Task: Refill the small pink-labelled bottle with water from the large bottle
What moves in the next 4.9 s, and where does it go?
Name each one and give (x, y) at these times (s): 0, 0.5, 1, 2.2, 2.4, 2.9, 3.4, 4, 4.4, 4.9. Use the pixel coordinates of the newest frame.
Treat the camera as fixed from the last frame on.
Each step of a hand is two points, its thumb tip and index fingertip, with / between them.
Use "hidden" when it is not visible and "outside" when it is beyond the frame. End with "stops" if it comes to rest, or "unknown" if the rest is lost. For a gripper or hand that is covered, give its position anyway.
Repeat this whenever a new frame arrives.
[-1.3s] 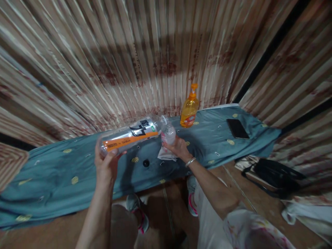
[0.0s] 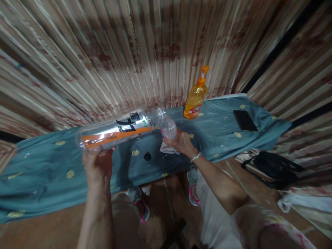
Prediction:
left hand: (104, 143)/(94, 135) (105, 142)/(98, 136) (106, 142)/(100, 136) (108, 144)/(92, 129) (109, 144)/(97, 133) (110, 145)/(90, 128) (111, 144)/(92, 126) (112, 143)/(94, 127) (111, 143)/(94, 126) (113, 143)/(96, 130)

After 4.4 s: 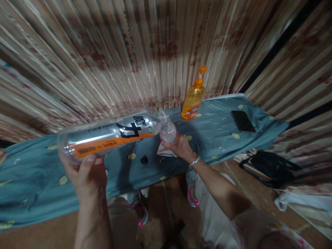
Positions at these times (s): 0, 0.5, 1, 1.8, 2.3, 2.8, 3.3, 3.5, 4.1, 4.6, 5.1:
left hand: (103, 151)/(84, 133) (105, 151)/(86, 137) (105, 153)/(85, 139) (106, 155)/(78, 136) (105, 154)/(85, 137) (105, 153)/(84, 135) (105, 154)/(76, 134) (105, 154)/(73, 134) (104, 155)/(75, 134) (105, 156)/(71, 134) (105, 156)/(76, 135)

